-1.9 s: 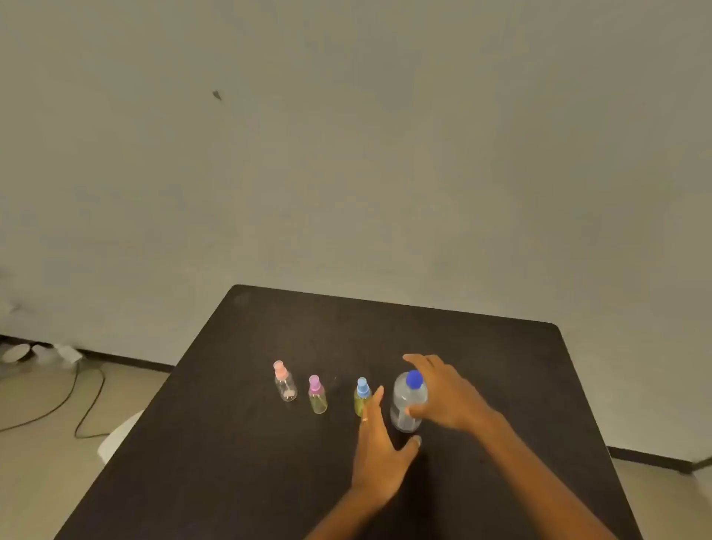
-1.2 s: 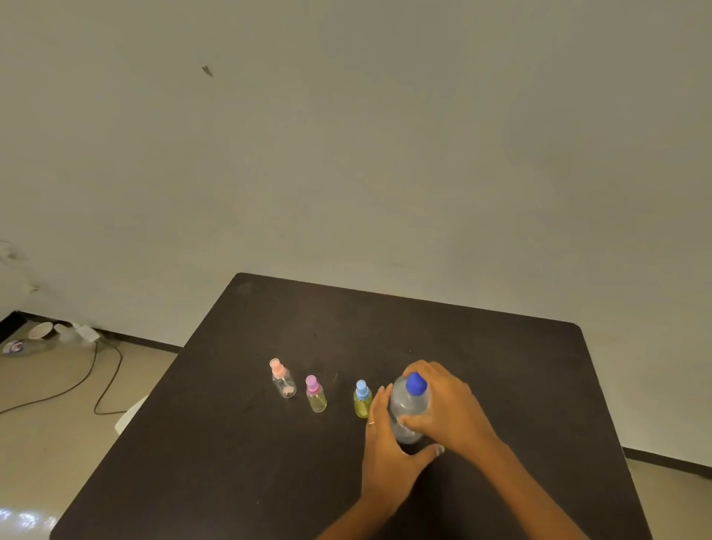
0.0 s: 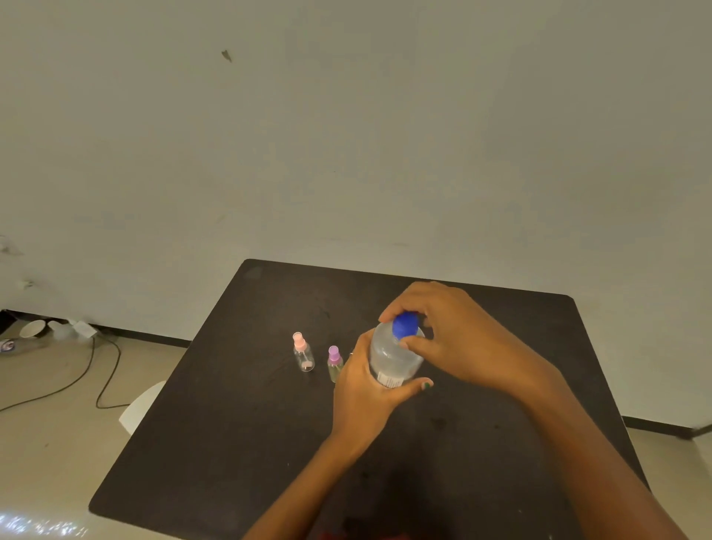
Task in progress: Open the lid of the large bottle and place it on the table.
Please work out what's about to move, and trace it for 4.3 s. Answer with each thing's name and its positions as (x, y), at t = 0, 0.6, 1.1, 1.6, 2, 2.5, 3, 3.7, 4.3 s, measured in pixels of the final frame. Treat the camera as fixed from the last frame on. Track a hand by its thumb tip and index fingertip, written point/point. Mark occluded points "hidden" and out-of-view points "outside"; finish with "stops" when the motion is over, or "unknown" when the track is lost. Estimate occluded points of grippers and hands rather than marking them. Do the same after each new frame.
large clear bottle: (395, 354) (396, 354) (399, 354) (397, 356) (397, 355) (398, 357) (399, 358) (408, 361) (426, 392)
dark blue screw cap: (406, 325) (406, 323) (407, 327) (404, 328) (406, 329) (409, 330) (412, 329) (460, 312) (476, 405)
left hand: (429, 379)/(388, 329) (434, 379)/(392, 328) (432, 378)/(392, 328) (430, 379)/(392, 329) (430, 380)/(391, 328) (430, 381)/(392, 330) (430, 383)/(393, 330) (444, 387)/(407, 337) (458, 417)/(417, 375)
right hand: (395, 335)/(376, 313) (386, 330)/(381, 310) (384, 346)/(381, 310) (390, 344)/(377, 317) (380, 347)/(379, 312) (393, 344)/(383, 321) (390, 342)/(394, 326) (447, 324)/(443, 305) (470, 415)/(475, 402)

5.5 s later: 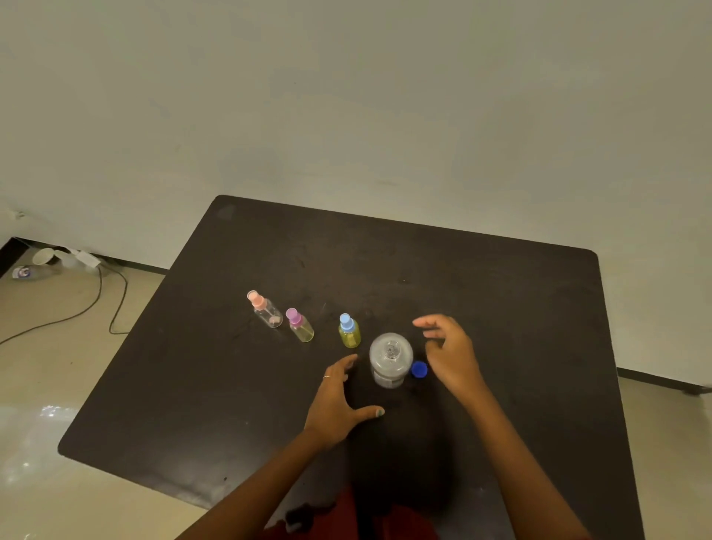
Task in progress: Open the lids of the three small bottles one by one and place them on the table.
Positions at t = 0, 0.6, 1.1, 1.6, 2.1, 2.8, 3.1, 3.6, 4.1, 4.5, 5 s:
small yellow bottle: (350, 336) (345, 339) (313, 362) (296, 373) (286, 382) (283, 378) (290, 361) (313, 352) stops
light blue spray top: (346, 321) (343, 327) (322, 337) (301, 352) (287, 367) (294, 350) (317, 327) (331, 339) (344, 368) (338, 372) (324, 372)
left hand: (384, 410)/(357, 353) (325, 392)/(312, 360) (337, 359)/(330, 338) (320, 367)/(315, 352) (312, 372)/(308, 348) (312, 366)/(306, 335) (315, 361)/(310, 345) (333, 364)/(326, 334) (333, 371)/(328, 333) (305, 391)/(303, 341) (306, 334)/(290, 308)
right hand: (435, 345)/(414, 322) (352, 327)/(341, 317) (299, 341)/(313, 336) (276, 370)/(293, 347) (278, 374)/(266, 351) (272, 364)/(274, 336) (310, 338)/(297, 330) (333, 349)/(329, 318) (350, 394)/(341, 350) (344, 384)/(338, 353) (326, 368)/(328, 362)

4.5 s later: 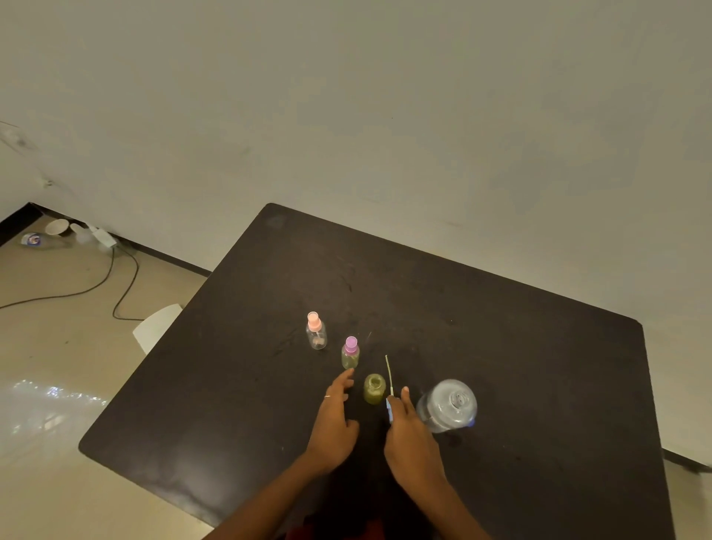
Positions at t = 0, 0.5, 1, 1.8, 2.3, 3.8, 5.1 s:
small pale green bottle: (350, 360) (349, 359) (333, 392) (328, 425) (325, 428) (321, 378) (320, 375)
purple spray top: (350, 344) (350, 345) (346, 379) (351, 414) (353, 412) (352, 392) (339, 399)
left hand: (350, 423)/(353, 370) (357, 363)/(343, 333) (355, 389)/(349, 372) (358, 430)/(355, 405) (354, 430)/(351, 402) (333, 388)/(327, 358) (299, 371)/(297, 350)
right hand: (395, 423)/(389, 388) (384, 405)/(385, 399) (358, 389)/(366, 379) (339, 411)/(339, 401) (331, 418)/(340, 401) (344, 385)/(341, 356) (332, 419)/(334, 409)

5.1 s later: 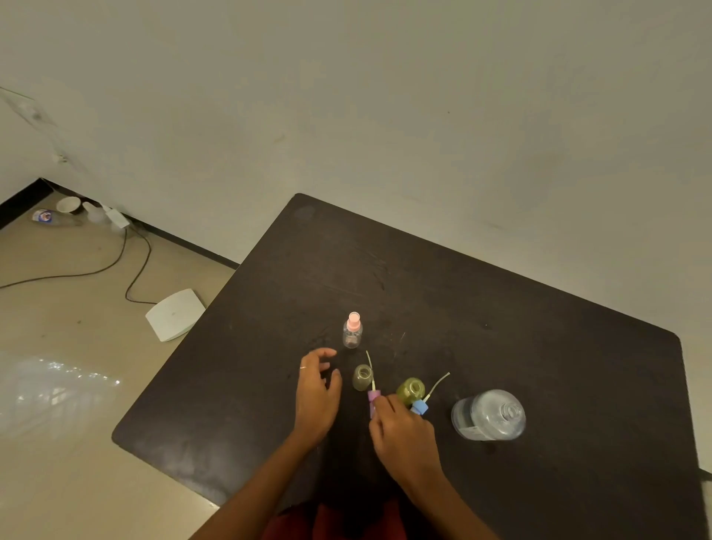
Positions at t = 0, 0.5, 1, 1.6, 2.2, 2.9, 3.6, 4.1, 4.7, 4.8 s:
small clear bottle: (352, 336) (350, 335) (328, 385) (327, 414) (312, 430) (298, 406) (304, 364) stops
pink spray top: (354, 321) (355, 321) (355, 370) (354, 402) (339, 421) (327, 395) (337, 369) (321, 380) (320, 383) (318, 385)
left hand: (337, 372)/(336, 351) (363, 337)/(354, 315) (360, 383)/(351, 362) (357, 419)/(346, 388) (339, 438)/(329, 409) (319, 418)/(314, 390) (315, 372)/(311, 346) (303, 388)/(305, 344) (305, 395)/(293, 346) (301, 397)/(288, 348)
right hand: (372, 422)/(374, 412) (377, 404)/(372, 402) (335, 376)/(354, 361) (340, 402)/(341, 393) (324, 426)/(326, 412) (315, 395)/(312, 392) (326, 368)/(337, 364) (313, 376)/(325, 369) (316, 376)/(326, 372) (311, 378)/(320, 384)

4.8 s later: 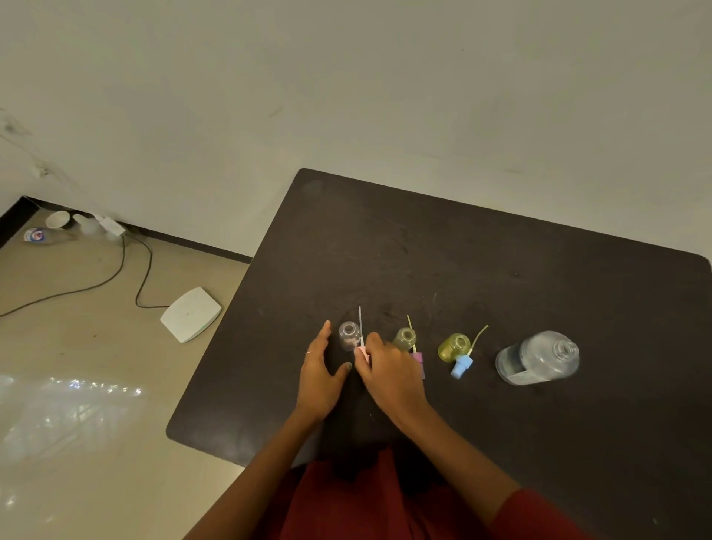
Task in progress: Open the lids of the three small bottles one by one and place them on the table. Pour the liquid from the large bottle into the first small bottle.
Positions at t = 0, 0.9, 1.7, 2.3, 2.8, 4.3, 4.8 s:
large clear bottle: (538, 359) (538, 359) (539, 357) (580, 348) (656, 290) outside outside
small yellow bottle: (454, 347) (454, 347) (458, 347) (481, 343) (586, 342) outside outside
left hand: (348, 368)/(326, 323) (479, 381)/(445, 341) (469, 358)/(452, 327) (491, 351)/(476, 325) (611, 351)/(607, 312) outside outside
right hand: (357, 347)/(366, 351) (560, 363)/(569, 317) (528, 388)/(538, 341) (556, 364)/(585, 329) (620, 318)/(681, 266) outside outside

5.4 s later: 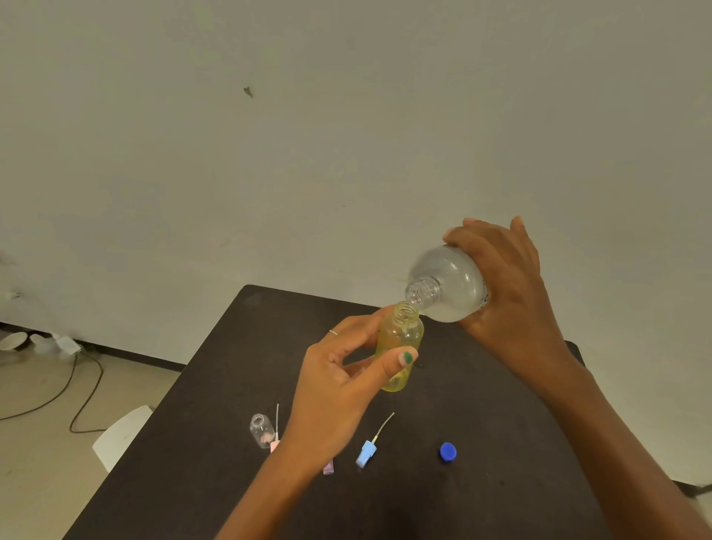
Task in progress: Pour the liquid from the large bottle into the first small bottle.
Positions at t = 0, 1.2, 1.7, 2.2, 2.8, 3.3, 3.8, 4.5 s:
large clear bottle: (448, 284) (450, 274) (449, 273) stops
right hand: (426, 295)/(444, 239) (429, 281)/(442, 226) stops

